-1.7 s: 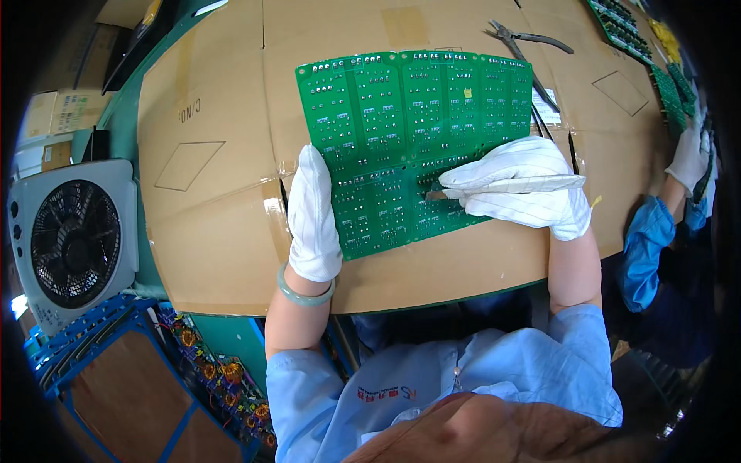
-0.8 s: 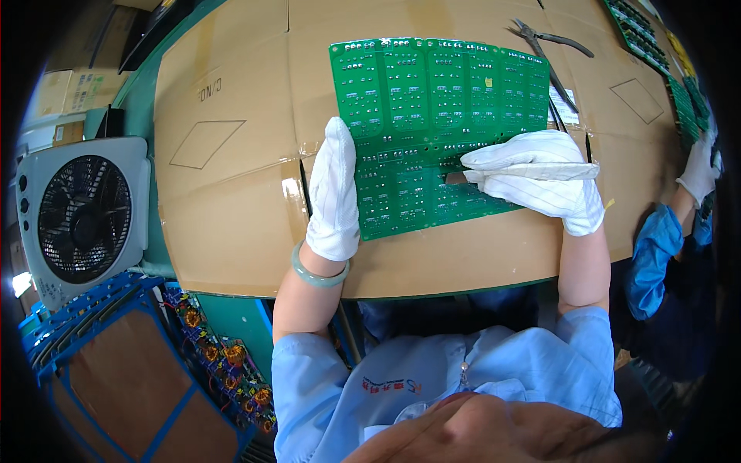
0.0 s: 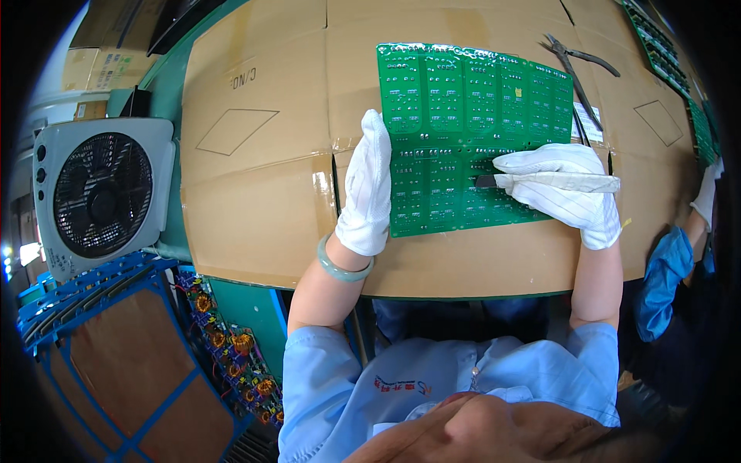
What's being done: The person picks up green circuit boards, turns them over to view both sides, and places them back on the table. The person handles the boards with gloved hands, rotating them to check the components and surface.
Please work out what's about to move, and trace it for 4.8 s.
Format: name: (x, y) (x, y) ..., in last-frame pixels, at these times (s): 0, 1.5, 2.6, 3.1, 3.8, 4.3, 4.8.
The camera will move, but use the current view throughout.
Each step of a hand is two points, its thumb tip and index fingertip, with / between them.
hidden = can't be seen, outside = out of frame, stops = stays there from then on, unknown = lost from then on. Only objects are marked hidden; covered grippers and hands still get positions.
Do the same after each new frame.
green circuit board: (472, 139) (484, 144) (492, 139) (488, 137) (472, 140) (464, 129) (464, 121)
blade tool with white taped handle: (552, 182) (558, 199) (508, 221) (507, 217) (507, 217) (626, 120) (606, 112)
left hand: (369, 114)/(425, 108) (374, 129)/(424, 116) (413, 141)/(441, 116) (413, 134)/(442, 118) (413, 153)/(416, 116) (365, 101)/(405, 99) (348, 99)/(395, 97)
right hand: (521, 195)/(509, 172) (524, 211)/(513, 189) (493, 247)/(486, 211) (490, 238)/(482, 211) (491, 233)/(483, 203) (625, 105)/(615, 70) (595, 100)/(589, 70)

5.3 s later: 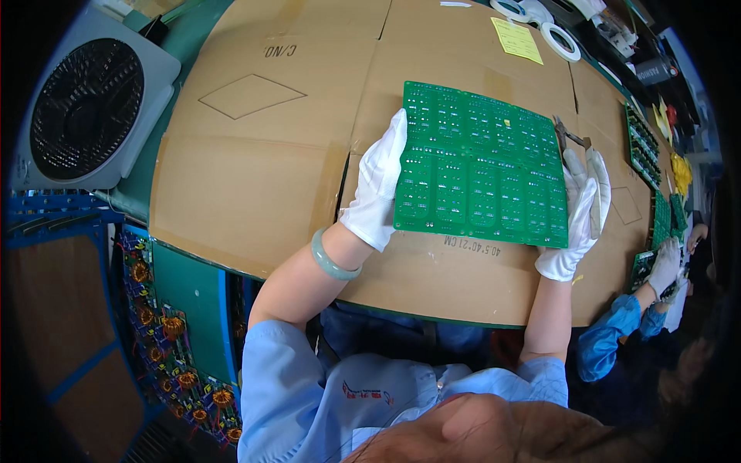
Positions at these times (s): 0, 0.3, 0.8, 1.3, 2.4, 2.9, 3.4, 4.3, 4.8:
green circuit board: (485, 163) (485, 163) (486, 164) (490, 164) (498, 166) (501, 167) stops
blade tool with white taped handle: (595, 191) (595, 193) (598, 195) (601, 199) (604, 209) stops
left hand: (402, 113)/(432, 124) (400, 111)/(434, 125) (422, 137)/(426, 114) (403, 118)/(436, 117) (406, 122)/(429, 114) (404, 120)/(436, 115) (403, 121)/(432, 117) (416, 153)/(416, 110) (422, 160)/(420, 110)
right hand: (594, 181)/(593, 157) (595, 181)/(593, 157) (598, 186)/(597, 160) (602, 192)/(602, 164) (605, 202)/(605, 171) stops

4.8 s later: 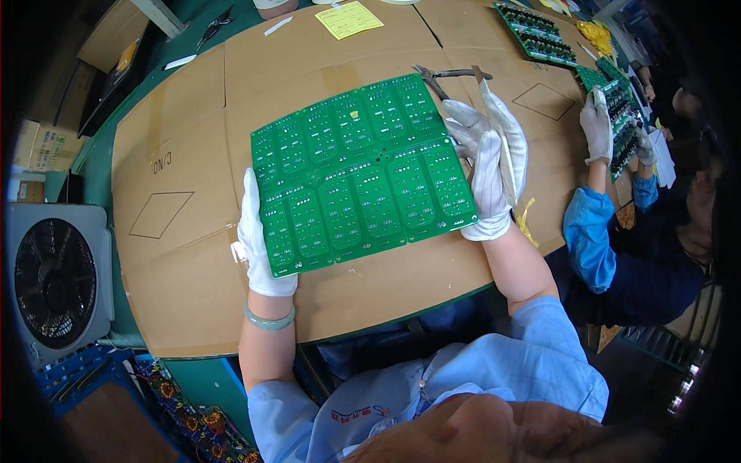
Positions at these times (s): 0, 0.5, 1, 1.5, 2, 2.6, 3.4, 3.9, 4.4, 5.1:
green circuit board: (357, 167) (364, 167) (366, 167) (368, 167) (367, 166) (365, 164) (359, 164) (351, 159) (345, 158) (365, 163)
blade tool with white taped handle: (501, 135) (492, 133) (488, 134) (488, 137) (492, 137) (500, 142) (511, 150) (507, 149) (499, 128) (499, 106)
left hand: (285, 204)/(262, 162) (299, 202)/(267, 163) (307, 202)/(268, 161) (303, 204)/(267, 164) (294, 203)/(266, 164) (288, 205)/(259, 165) (259, 202)/(268, 166) (250, 190)/(254, 151) (235, 192)/(275, 153) (330, 231)/(324, 189)
right hand: (491, 132)/(478, 97) (479, 122)/(477, 90) (473, 120)/(471, 91) (469, 125)/(468, 96) (477, 128)/(475, 94) (486, 133)/(481, 99) (499, 159)/(496, 113) (495, 161)/(493, 111) (492, 129)/(484, 87) (493, 92)/(477, 82)

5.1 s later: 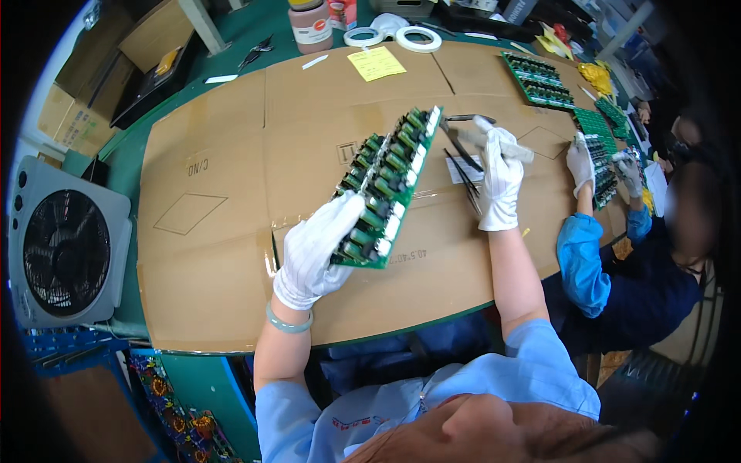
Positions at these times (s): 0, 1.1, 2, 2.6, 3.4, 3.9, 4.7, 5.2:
green circuit board: (388, 185) (398, 171) (389, 179) (373, 159) (378, 156) (383, 158) (374, 157) (377, 157)
left hand: (353, 240)/(354, 202) (344, 212)/(353, 177) (345, 211)/(305, 159) (320, 204)/(268, 161) (304, 211)/(254, 179) (304, 209)/(267, 178) (300, 221)/(263, 170) (304, 219)/(259, 176)
right hand: (493, 134)/(480, 126) (477, 144)/(465, 129) (472, 141)/(463, 135) (467, 141)/(462, 122) stops

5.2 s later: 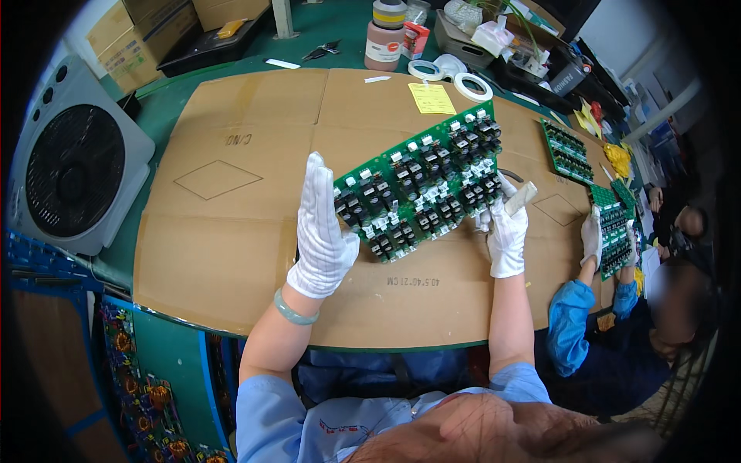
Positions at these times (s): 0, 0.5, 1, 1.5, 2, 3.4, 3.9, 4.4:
green circuit board: (423, 185) (426, 189) (425, 189) (432, 182) (425, 176) (427, 168) (432, 169) (437, 180)
blade tool with white taped handle: (515, 203) (513, 201) (514, 200) (520, 203) (526, 213) (524, 220) (522, 215) (514, 199)
left hand: (340, 221)/(323, 167) (357, 218)/(321, 167) (356, 222)/(319, 162) (343, 216)/(342, 160) (351, 204)/(330, 176) (256, 170)/(242, 156) (352, 208)/(381, 170) (407, 258)/(411, 202)
right hand: (496, 194)/(493, 178) (494, 195)/(492, 177) (494, 194)/(492, 177) (501, 194)/(499, 177) (509, 199)/(505, 181) (509, 204)/(507, 185) (507, 200)/(504, 182) (498, 193)/(495, 180)

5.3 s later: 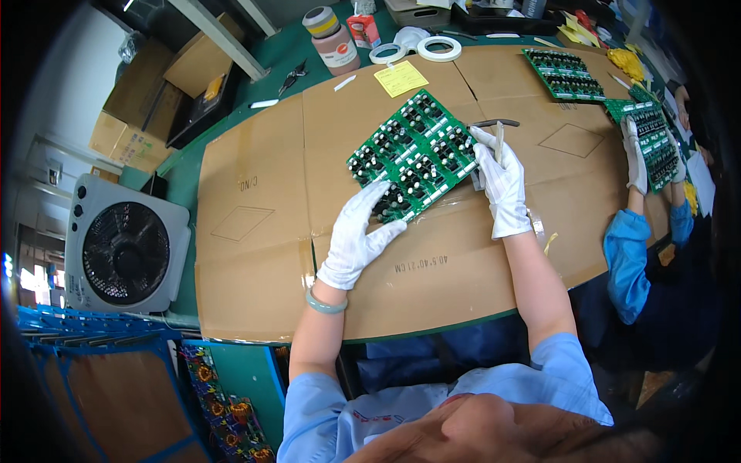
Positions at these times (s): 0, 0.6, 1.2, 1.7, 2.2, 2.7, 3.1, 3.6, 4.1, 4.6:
green circuit board: (415, 156) (412, 159) (401, 150) (389, 193) (389, 200) (387, 200) (388, 200) (388, 197) (388, 195) (353, 174)
blade tool with white taped handle: (499, 145) (505, 148) (495, 162) (482, 154) (468, 164) (462, 167) (464, 166) (467, 160) (468, 159) (480, 149)
left hand: (401, 226)/(388, 187) (416, 242)/(388, 182) (376, 208)/(364, 174) (367, 253)/(345, 197) (376, 266)/(339, 187) (374, 271)/(324, 186) (373, 271)/(322, 185) (373, 269)/(325, 184) (370, 268)/(335, 187) (278, 204)/(303, 192)
right hand: (480, 147)/(476, 133) (488, 145)/(480, 132) (495, 148)/(472, 121) (464, 157)/(455, 161) (452, 171)/(457, 179) (446, 175)/(453, 185) (448, 172)/(456, 186) (452, 167)/(452, 173) (452, 166)/(449, 168) (466, 150)/(455, 155)

